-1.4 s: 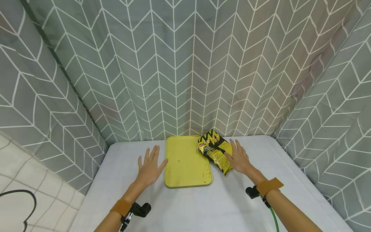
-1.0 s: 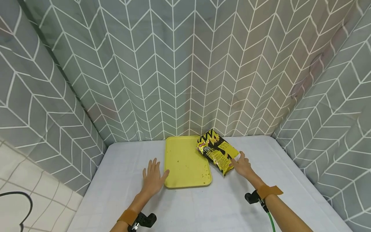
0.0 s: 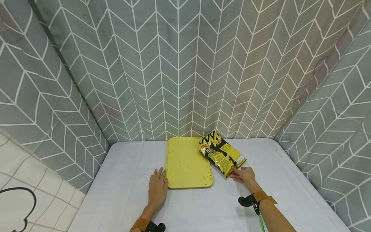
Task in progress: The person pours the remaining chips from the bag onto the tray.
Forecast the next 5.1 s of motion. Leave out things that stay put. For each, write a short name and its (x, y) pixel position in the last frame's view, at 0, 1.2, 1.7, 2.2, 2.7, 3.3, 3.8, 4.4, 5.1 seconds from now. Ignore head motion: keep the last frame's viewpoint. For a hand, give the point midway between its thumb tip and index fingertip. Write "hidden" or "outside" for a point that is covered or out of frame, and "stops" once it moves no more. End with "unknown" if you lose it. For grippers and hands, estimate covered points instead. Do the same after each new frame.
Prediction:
yellow and black chip bag: (221, 153) (221, 154) (221, 150) (214, 150) (212, 148) (215, 153) stops
right hand: (239, 172) (234, 166) (234, 161) (233, 153) (231, 152) (232, 152) stops

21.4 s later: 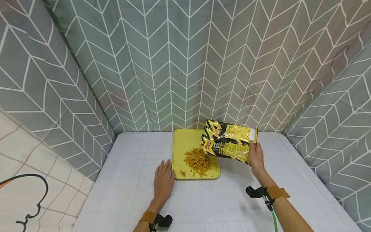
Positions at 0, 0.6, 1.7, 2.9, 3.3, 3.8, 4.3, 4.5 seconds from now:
right hand: (252, 142) (252, 142) (252, 139) (249, 137) stops

